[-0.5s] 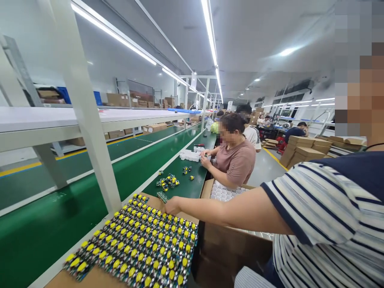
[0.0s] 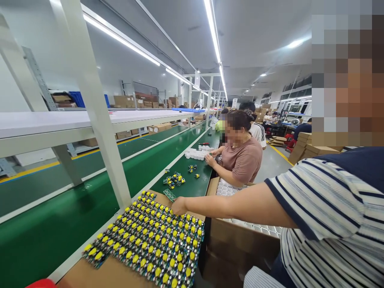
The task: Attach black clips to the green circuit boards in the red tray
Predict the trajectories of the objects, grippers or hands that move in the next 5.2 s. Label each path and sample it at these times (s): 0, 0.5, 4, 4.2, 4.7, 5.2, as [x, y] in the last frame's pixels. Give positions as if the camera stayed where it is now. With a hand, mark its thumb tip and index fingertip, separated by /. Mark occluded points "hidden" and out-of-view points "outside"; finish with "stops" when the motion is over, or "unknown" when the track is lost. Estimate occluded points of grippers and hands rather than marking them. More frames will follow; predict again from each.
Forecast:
strip of yellow-button circuit boards: hidden hidden [80, 284] [80, 284] [107, 267] [110, 267]

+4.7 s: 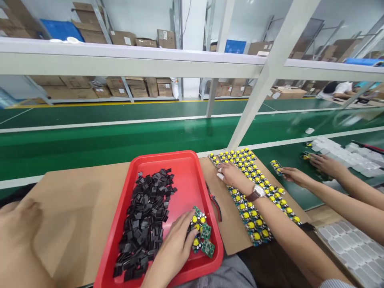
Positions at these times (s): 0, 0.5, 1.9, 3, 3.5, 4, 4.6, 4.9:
green circuit board with yellow button: hidden hidden [176, 232] hidden [194, 225] [197, 231] [202, 235] [202, 235]
strip of yellow-button circuit boards: [215, 162] [215, 163] [221, 167] stops
left hand: [195, 229]/[198, 212] [192, 226]/[195, 216] [174, 229]/[180, 227] unknown
right hand: [218, 173]/[217, 174] [216, 171]/[217, 169] [196, 197]/[196, 200] unknown

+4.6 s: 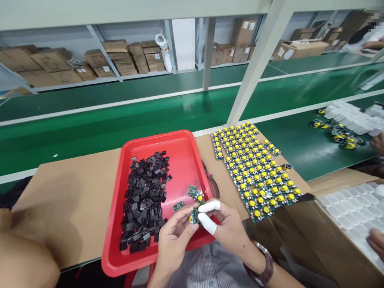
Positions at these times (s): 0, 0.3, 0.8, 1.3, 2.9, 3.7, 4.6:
green circuit board with yellow button: [194, 216] [195, 216] [192, 213] [191, 213] [187, 148] stops
small black clip: hidden hidden hidden hidden hidden [174, 191] [186, 202]
right hand: [202, 216]/[200, 214] [203, 215]/[201, 216] [198, 216]/[195, 204] [201, 222]/[192, 210] [209, 186]/[201, 180] [187, 189]/[181, 189] [189, 199]/[184, 202]

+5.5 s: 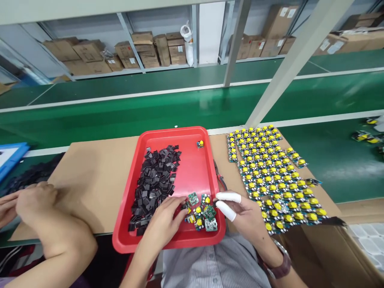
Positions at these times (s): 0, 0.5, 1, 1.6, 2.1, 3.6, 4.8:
green circuit board with yellow button: [185, 207] [192, 208] [196, 212] [200, 212] [199, 211] [199, 212] [191, 208]
small black clip: [215, 200] [203, 209] [201, 211] [202, 208] [201, 208] [201, 207] [194, 207]
left hand: [185, 208]/[189, 199] [192, 218]/[191, 197] [197, 221]/[194, 208] [200, 221]/[198, 207] [199, 218]/[199, 207] [196, 218]/[198, 206] [191, 215]/[192, 204]
right hand: [219, 204]/[217, 198] [206, 216]/[204, 209] [205, 216]/[203, 209] [205, 212]/[203, 209] [206, 213]/[199, 211] [200, 221]/[203, 194] [196, 224]/[190, 209]

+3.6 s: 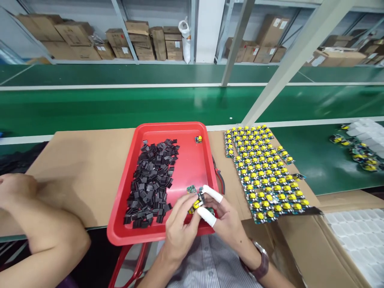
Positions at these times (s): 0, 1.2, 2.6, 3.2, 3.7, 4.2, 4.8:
green circuit board with yellow button: [197, 203] [190, 199] [197, 141] stops
green circuit board with yellow button: hidden hidden hidden [198, 201] [204, 204] [209, 202] [212, 203]
left hand: [196, 209]/[199, 197] [191, 206]/[193, 195] [189, 198]/[193, 192] [194, 198]/[198, 184] [206, 214]/[202, 195] [209, 209]/[207, 191] [211, 211]/[207, 204]
right hand: [200, 211]/[202, 186] [197, 214]/[192, 199] unknown

